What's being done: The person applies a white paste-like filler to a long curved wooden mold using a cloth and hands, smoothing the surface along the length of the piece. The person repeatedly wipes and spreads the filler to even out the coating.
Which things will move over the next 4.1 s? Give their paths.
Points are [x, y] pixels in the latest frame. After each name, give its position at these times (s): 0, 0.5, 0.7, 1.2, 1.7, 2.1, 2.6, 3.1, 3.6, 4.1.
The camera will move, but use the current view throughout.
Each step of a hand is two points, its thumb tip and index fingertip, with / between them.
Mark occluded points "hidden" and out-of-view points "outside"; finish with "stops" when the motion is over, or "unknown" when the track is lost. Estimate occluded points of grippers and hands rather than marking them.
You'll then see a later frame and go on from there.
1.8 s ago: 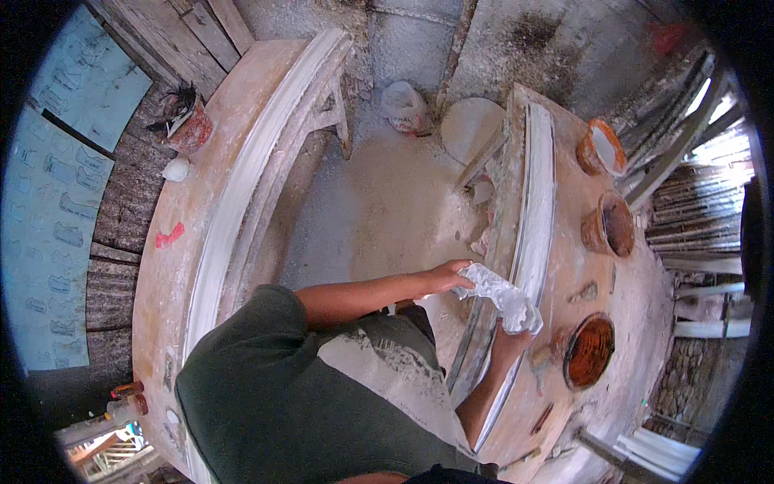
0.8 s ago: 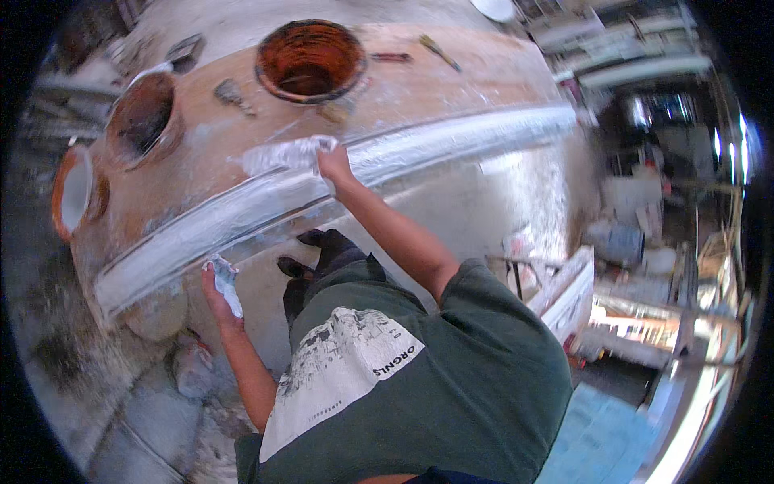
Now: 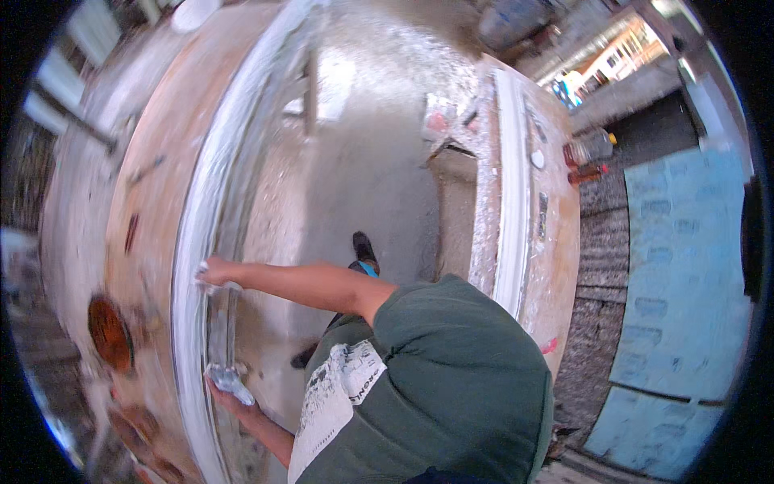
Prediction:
plaster-coated flat scraper: [220, 312] [469, 112] [496, 120] [477, 105] [517, 150] [520, 175] hidden hidden hidden hidden
white flat plastic scraper: hidden [532, 111] [532, 111] [532, 111] [532, 111] [524, 119] [529, 53] [298, 120] [215, 432] outside
left hand: [201, 364]/[206, 353] [299, 150]/[311, 153] [346, 106]/[353, 113] [412, 44]/[412, 53] [511, 108]/[516, 101] [502, 119]/[502, 112] [512, 66]/[513, 64] [311, 146]/[292, 144] [237, 425]/[234, 419] outside
right hand: [196, 265]/[197, 265] [448, 121]/[444, 121] [500, 121]/[498, 128] [478, 115]/[476, 115] [519, 148]/[516, 150] [525, 174]/[522, 177] [538, 100]/[524, 98] [327, 120]/[310, 102] [199, 379]/[185, 378] [201, 462]/[201, 467]

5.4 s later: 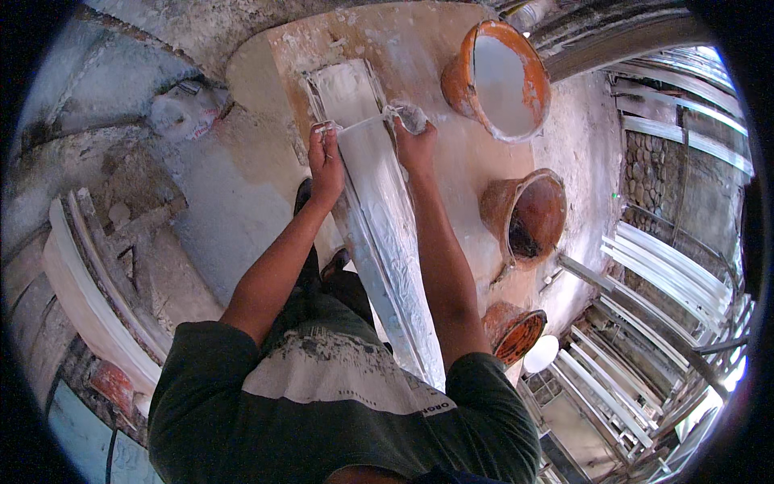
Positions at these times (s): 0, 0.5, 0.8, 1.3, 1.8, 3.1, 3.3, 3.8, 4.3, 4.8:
white flat plastic scraper: [364, 125] [400, 230] [419, 296] [435, 347] [445, 376] [459, 422] [460, 426] [462, 429] stops
left hand: [331, 131]/[334, 127] [373, 241]/[376, 234] [396, 302]/[396, 294] [418, 353]/[417, 345] [433, 381]/[432, 375] [451, 424]/[450, 420] [453, 427]/[452, 423] [455, 431]/[454, 428] [455, 435]/[455, 432] [452, 438]/[448, 434]
right hand: [393, 118]/[399, 113] [424, 222]/[434, 215] [440, 289]/[446, 282] [451, 341]/[456, 332] [459, 366]/[462, 361] [469, 416]/[471, 413] [470, 420]/[472, 416] [470, 422]/[472, 419] [469, 427]/[472, 424] [450, 432]/[459, 426]

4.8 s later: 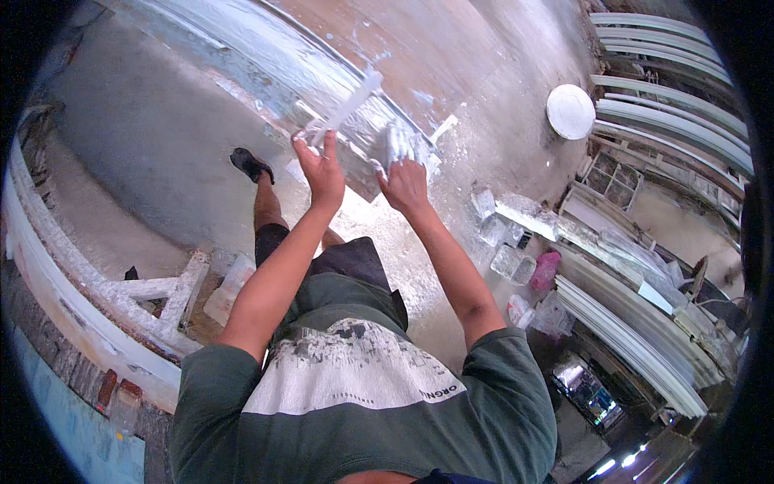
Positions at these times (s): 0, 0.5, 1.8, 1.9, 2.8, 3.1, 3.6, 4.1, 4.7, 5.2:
white flat plastic scraper: [347, 106] [224, 47] outside outside hidden hidden hidden hidden hidden hidden
left hand: [331, 131]/[314, 127] [215, 86]/[205, 91] [197, 21]/[204, 16] [193, 3]/outside unknown
right hand: [375, 166]/[393, 142] [319, 119]/[341, 104] [337, 30]/[332, 41] outside unknown

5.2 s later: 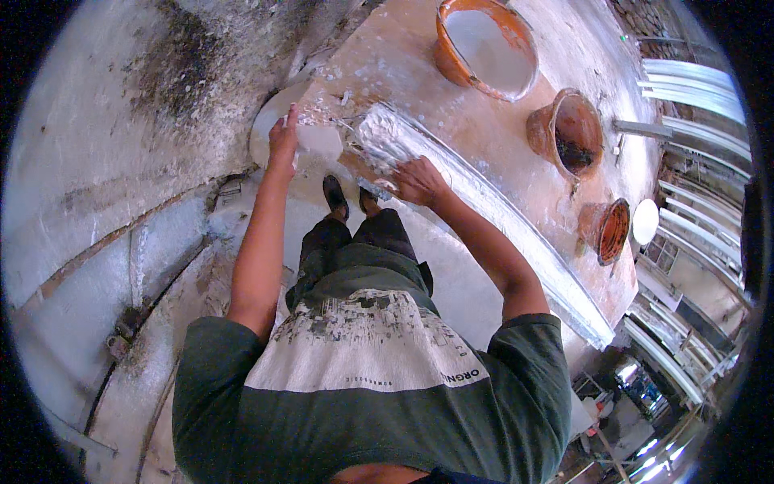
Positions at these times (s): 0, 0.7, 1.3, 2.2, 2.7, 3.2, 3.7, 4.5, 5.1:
white flat plastic scraper: [317, 138] [422, 126] [483, 139] [496, 134] stops
orange bucket of white plaster: [486, 47] [486, 47] [486, 47] [470, 56] [470, 57] [465, 52] [462, 52] [436, 65] [348, 84]
left hand: [296, 109]/[289, 122] [386, 110]/[381, 100] [457, 123]/[429, 118] [431, 67]/[424, 56] [428, 81]/[416, 63] [426, 76]/[414, 57] [421, 73]/[413, 58] [398, 110]/[390, 84] [297, 139]/[275, 114]
right hand: [387, 185]/[395, 173] [446, 144]/[450, 132] [461, 149]/[459, 150] [461, 105]/[463, 96] [438, 60]/[433, 45] [433, 65]/[427, 57] [451, 67]/[453, 65] [389, 78]/[387, 79] [394, 80]/[375, 76]

